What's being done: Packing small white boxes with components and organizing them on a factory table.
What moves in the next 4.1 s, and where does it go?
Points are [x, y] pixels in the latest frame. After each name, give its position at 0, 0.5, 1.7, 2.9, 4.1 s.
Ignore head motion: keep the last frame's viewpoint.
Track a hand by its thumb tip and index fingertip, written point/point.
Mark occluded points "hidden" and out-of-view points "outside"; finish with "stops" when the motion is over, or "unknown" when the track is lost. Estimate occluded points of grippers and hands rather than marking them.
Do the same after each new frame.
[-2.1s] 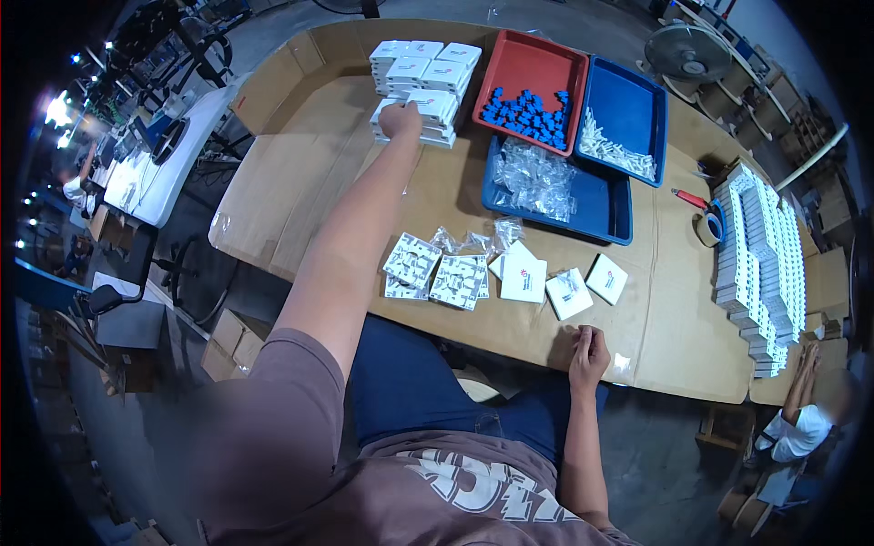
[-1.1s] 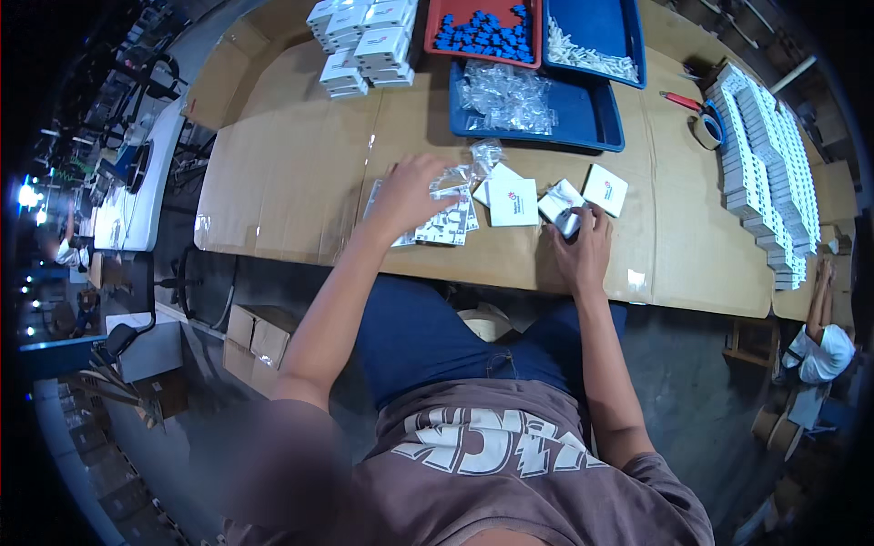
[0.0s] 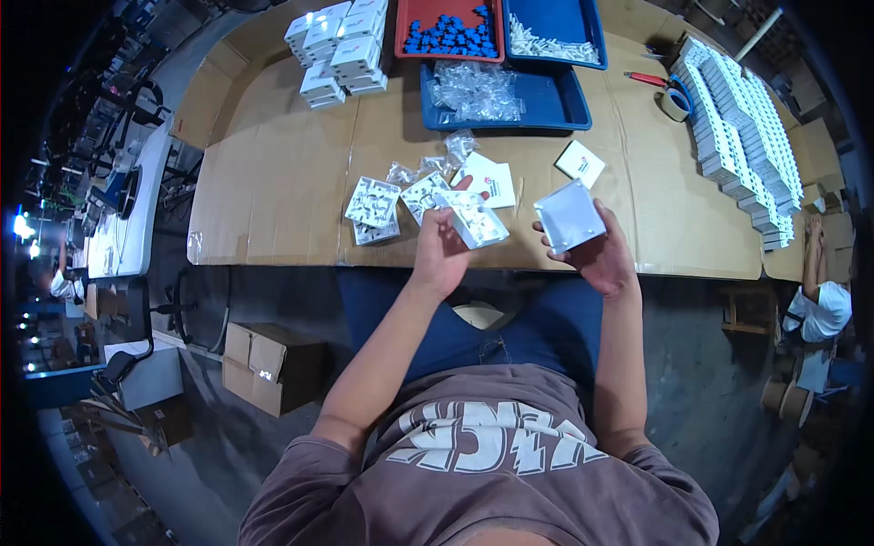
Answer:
white box base with compartments: [472, 218] [470, 231] [495, 249] [320, 76] [317, 87]
white square lid with logo: [569, 217] [489, 225] [497, 251] [320, 70] [316, 78]
left hand: [447, 209]/[466, 181] [441, 211]/[479, 184] [503, 267]/[505, 223] [335, 56]/[327, 66] [432, 235]/[422, 189]
right hand: [600, 198]/[555, 200] [488, 250]/[508, 211] [528, 204]/[505, 217] [529, 205]/[524, 216] [497, 210]/[489, 172]

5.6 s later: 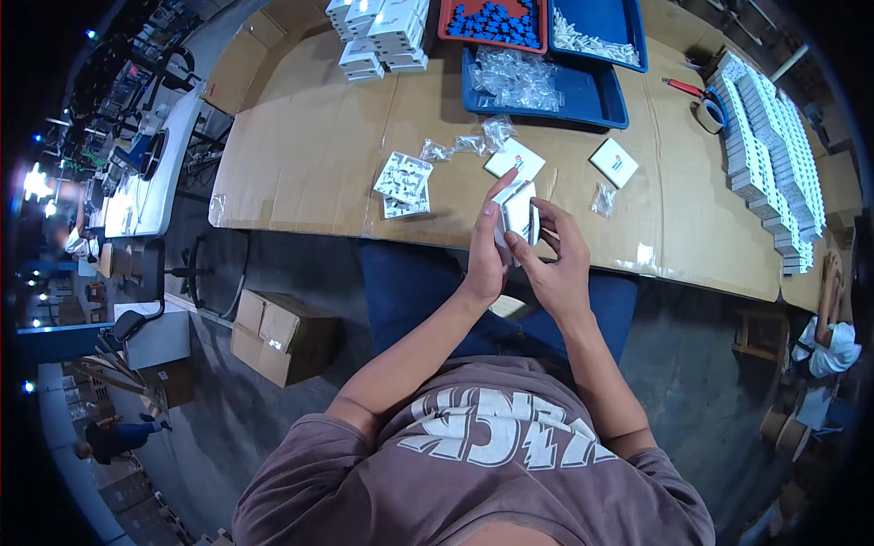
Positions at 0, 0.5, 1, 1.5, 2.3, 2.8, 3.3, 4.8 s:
white box base with compartments: [504, 218] [513, 207] [525, 227] [512, 214] [360, 57] [370, 51] [354, 55] [354, 55]
white square lid with logo: [519, 213] [523, 208] [530, 231] [517, 218] [357, 49] [368, 43] [353, 46] [353, 46]
white box base with compartments: [403, 176] [403, 176] [403, 176] [403, 176] [403, 176] [403, 176] [397, 180] [471, 203]
white square lid with logo: [515, 162] [515, 162] [515, 162] [515, 162] [515, 162] [515, 162] [515, 162] [541, 190]
left hand: [491, 202]/[517, 175] [494, 208]/[508, 178] [528, 243]/[536, 218] [506, 235]/[490, 209] [344, 53]/[341, 58] [353, 44]/[351, 50] [420, 200]/[370, 169] [425, 187]/[482, 173]
right hand: [511, 239]/[535, 205] [506, 243]/[535, 204] [566, 197]/[546, 202] [561, 179]/[537, 196] [533, 202]/[532, 214] [529, 207]/[531, 216] [521, 196]/[533, 186] [551, 183]/[542, 168]

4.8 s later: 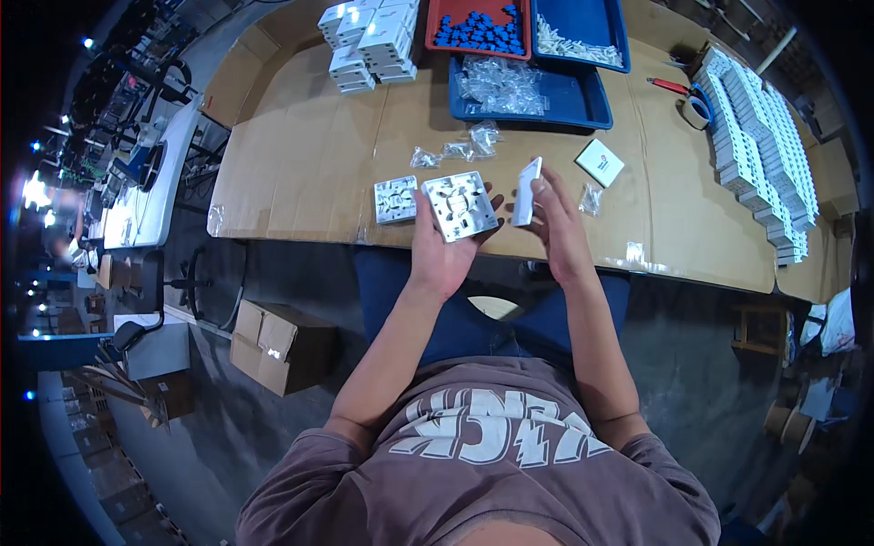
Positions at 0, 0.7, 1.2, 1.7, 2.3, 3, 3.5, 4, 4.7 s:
white box base with compartments: [459, 205] [448, 216] [448, 212] [447, 210] [508, 227] [502, 206] [466, 201] [453, 190] [331, 70]
white square lid with logo: [527, 191] [462, 209] [458, 206] [455, 208] [513, 231] [506, 210] [470, 204] [453, 188] [330, 64]
left hand: [415, 191]/[470, 177] [432, 207]/[455, 178] [432, 207]/[453, 179] [438, 215]/[448, 184] [517, 252]/[514, 226] [503, 234]/[495, 223] [477, 229]/[466, 216] [458, 212]/[453, 202] [324, 68]/[320, 79]
right hand: [536, 183]/[528, 170] [458, 235]/[478, 189] [459, 235]/[478, 189] [458, 242]/[473, 195] [544, 188]/[532, 207] [550, 168]/[531, 201] [507, 156]/[496, 189] [500, 144]/[482, 175] [502, 188]/[501, 202]

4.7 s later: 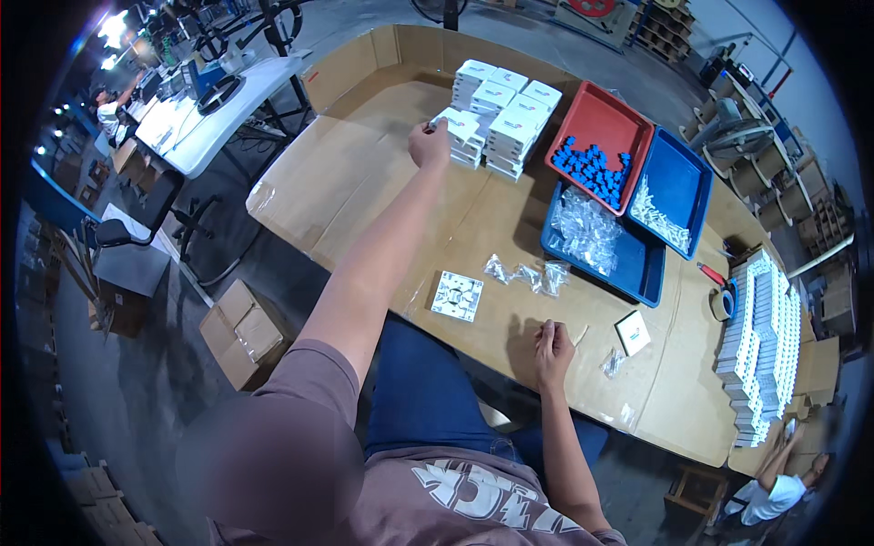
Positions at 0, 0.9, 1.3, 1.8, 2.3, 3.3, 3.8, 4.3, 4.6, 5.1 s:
white square lid with logo: [456, 123] [475, 123] stops
white box base with compartments: [457, 296] [457, 296] [457, 296] [481, 306] [544, 342] [522, 339] [534, 337] [552, 386] [568, 372] [553, 370]
white square lid with logo: [632, 333] [632, 333] [635, 327] [637, 331] [559, 349] [531, 344] [543, 343] [557, 392] [571, 379] [553, 378]
left hand: [444, 119]/[432, 125] [436, 168]/[433, 170] [438, 316]/[429, 265] [479, 324]/[477, 275] [543, 349]/[546, 299] [497, 322]/[536, 303] [523, 342]/[544, 307] [557, 400]/[574, 359] [552, 391]/[557, 362] [538, 382]/[538, 369]
right hand: [548, 322]/[539, 332] [549, 326]/[542, 334] [623, 333]/[631, 325] [629, 340]/[643, 323] [550, 368]/[565, 335] [511, 368]/[542, 334] [521, 372]/[550, 338] [605, 351]/[574, 360] [623, 352]/[588, 363] [592, 349]/[576, 356]

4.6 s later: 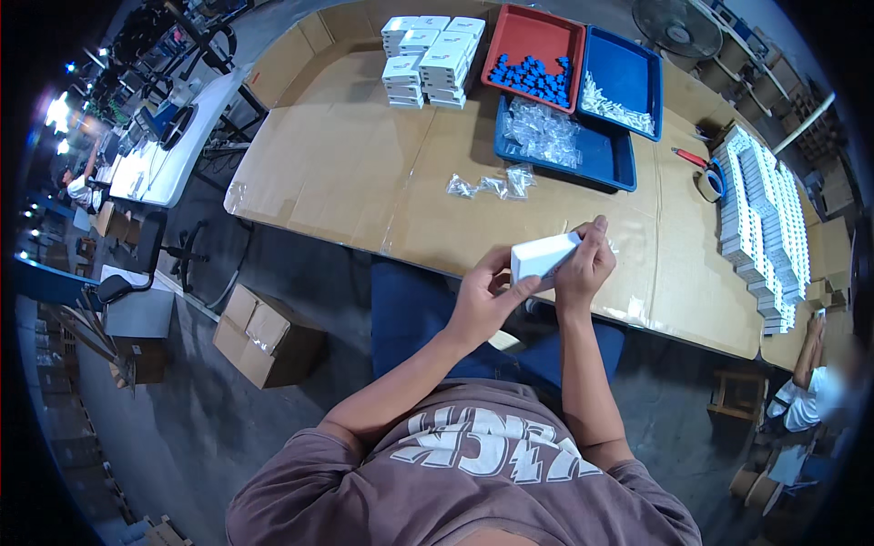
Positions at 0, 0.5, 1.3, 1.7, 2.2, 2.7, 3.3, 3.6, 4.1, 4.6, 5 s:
white box base with compartments: [544, 255] [527, 258] [387, 68] [411, 73] [402, 77] [402, 76] [388, 79] [373, 79] [373, 62] [378, 56] [386, 55]
white square lid with logo: [548, 261] [529, 266] [384, 60] [409, 64] [400, 67] [399, 64] [385, 67] [371, 67] [371, 55] [376, 47] [384, 45]
stack of white boxes: [404, 89] [404, 89] [404, 89] [404, 89] [405, 89] [404, 87] [390, 89] [375, 89] [375, 72] [382, 68] [388, 67]
left hand: [534, 280]/[532, 251] [518, 276]/[516, 265] [373, 58]/[373, 63] [393, 59]/[393, 70] [389, 59]/[399, 74] [397, 56]/[408, 70] [383, 61]/[394, 76] [367, 63]/[378, 77] [367, 46]/[381, 55] [382, 38]/[395, 53] [388, 36]/[399, 54]
right hand: [596, 222]/[566, 247] [563, 227]/[551, 241] [492, 255]/[493, 250] [447, 156]/[451, 151] [406, 103]/[425, 98] [400, 99]/[428, 89] [388, 93]/[418, 85] [373, 94]/[399, 85] [366, 83]/[398, 70] [374, 87]/[398, 77] [369, 96]/[375, 94]

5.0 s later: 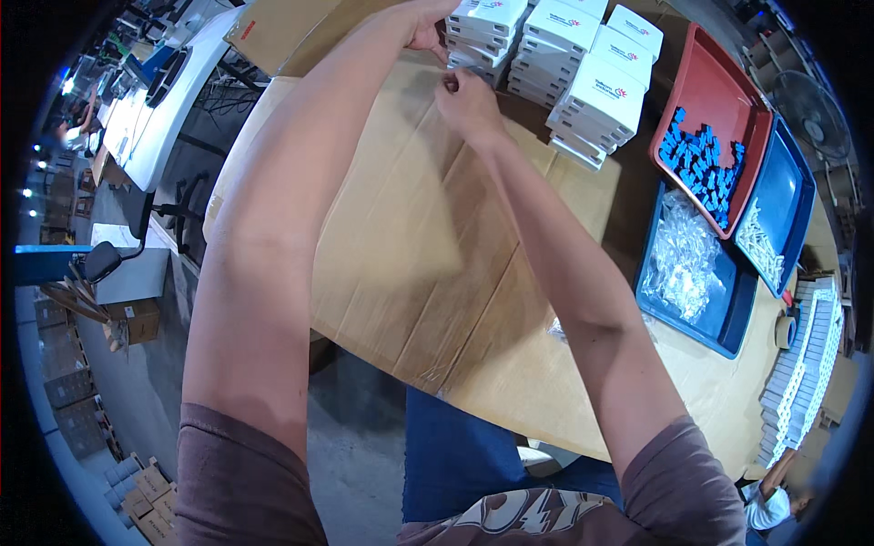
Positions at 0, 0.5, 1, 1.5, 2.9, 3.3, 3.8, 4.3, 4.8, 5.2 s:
small clear bag of screws: hidden hidden hidden [572, 329] [593, 439] [617, 458] [684, 379] [771, 246] [761, 215] [750, 191]
small clear bag of screws: [676, 413] [676, 413] [676, 413] [671, 411] [661, 421] [675, 425] [747, 349] [775, 252] [774, 233] [775, 230]
left hand: outside/[498, 22] outside/[502, 13] [392, 9]/[390, 25] [558, 338]/[573, 315] [588, 434]/[593, 408] [607, 452]/[622, 432] [681, 365]/[676, 357] [769, 232]/[757, 245] [764, 201]/[750, 219] [749, 188]/[744, 184]
right hand: [436, 84]/[444, 77] [452, 62]/[453, 69] [503, 305]/[501, 315] [670, 419]/[682, 408] [679, 420]/[670, 405] [688, 414]/[686, 411] [759, 337]/[751, 332] [784, 244]/[773, 244] [772, 219]/[767, 236] [778, 223]/[775, 222]

